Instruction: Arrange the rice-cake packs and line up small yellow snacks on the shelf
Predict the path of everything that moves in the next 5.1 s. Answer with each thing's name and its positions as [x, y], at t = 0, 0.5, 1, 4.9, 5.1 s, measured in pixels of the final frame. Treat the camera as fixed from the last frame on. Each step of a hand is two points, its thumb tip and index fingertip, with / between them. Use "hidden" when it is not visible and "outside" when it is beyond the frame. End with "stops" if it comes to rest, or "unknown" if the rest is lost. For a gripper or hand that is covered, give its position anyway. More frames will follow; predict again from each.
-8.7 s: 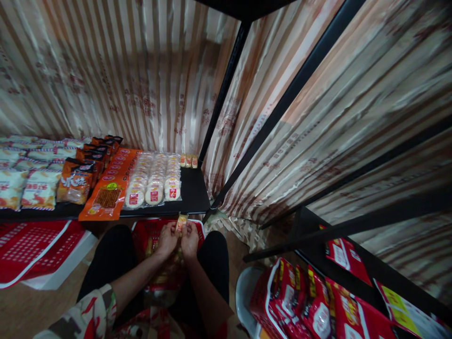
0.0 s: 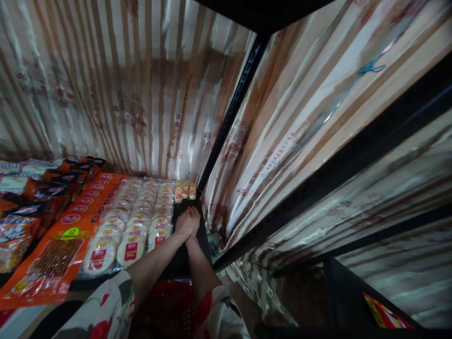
small yellow snack pack: hidden hidden hidden [152, 320] [153, 309]

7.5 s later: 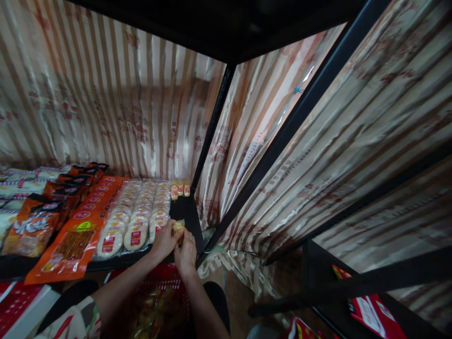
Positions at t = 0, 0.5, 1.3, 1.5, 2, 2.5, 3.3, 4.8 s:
small yellow snack pack: [179, 227] [185, 216] [190, 205] [191, 203] [192, 204] [192, 203] [191, 203] [191, 189]
left hand: [177, 231]/[178, 225] [182, 217]/[183, 213] [181, 209]/[186, 206] [181, 207]/[183, 202] [185, 202]/[188, 194] [186, 198]/[191, 193] stops
right hand: [180, 242]/[181, 229] [185, 228]/[186, 218] [187, 209]/[192, 205] [189, 207]/[195, 204] [189, 207]/[195, 204] [189, 206]/[196, 205] [189, 206]/[195, 205] [192, 195]/[192, 190]

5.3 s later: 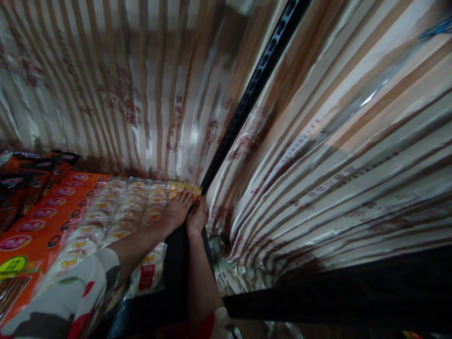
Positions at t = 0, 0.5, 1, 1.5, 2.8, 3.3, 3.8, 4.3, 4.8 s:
small yellow snack pack: [196, 196] [198, 195] [196, 195] [195, 194] [197, 195] [200, 207] [198, 209] [197, 208] [189, 204]
left hand: [185, 207]/[194, 198] [185, 207]/[192, 199] [185, 207]/[192, 200] [186, 207]/[191, 200] [185, 205]/[191, 197] [189, 206]/[196, 199] [190, 206]/[195, 197] [181, 203]/[185, 192] [180, 201]/[182, 192]
right hand: [197, 207]/[200, 196] [197, 206]/[201, 197] [197, 206]/[201, 195] [197, 205]/[198, 193] [197, 204]/[201, 197] [199, 217]/[204, 211] [197, 217]/[203, 212] [196, 218]/[201, 212] [192, 213]/[191, 207]

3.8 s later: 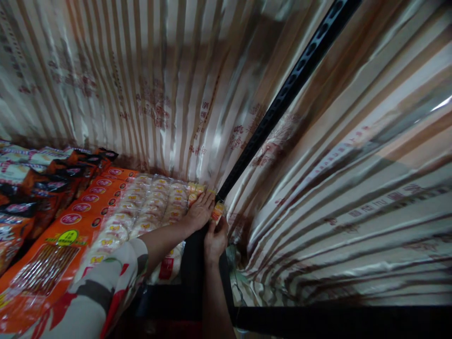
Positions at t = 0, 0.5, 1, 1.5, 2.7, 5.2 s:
small yellow snack pack: [218, 213] [215, 211] [207, 207] [202, 214] stops
left hand: [209, 209]/[214, 201] [200, 205]/[204, 195] [200, 203]/[202, 194] [199, 199]/[201, 193] [135, 189]/[140, 181] [114, 198]/[114, 188]
right hand: [216, 221]/[221, 217] [214, 221]/[219, 216] [210, 216]/[209, 211] [211, 218]/[207, 216] [176, 192]/[176, 183] [124, 185]/[124, 188]

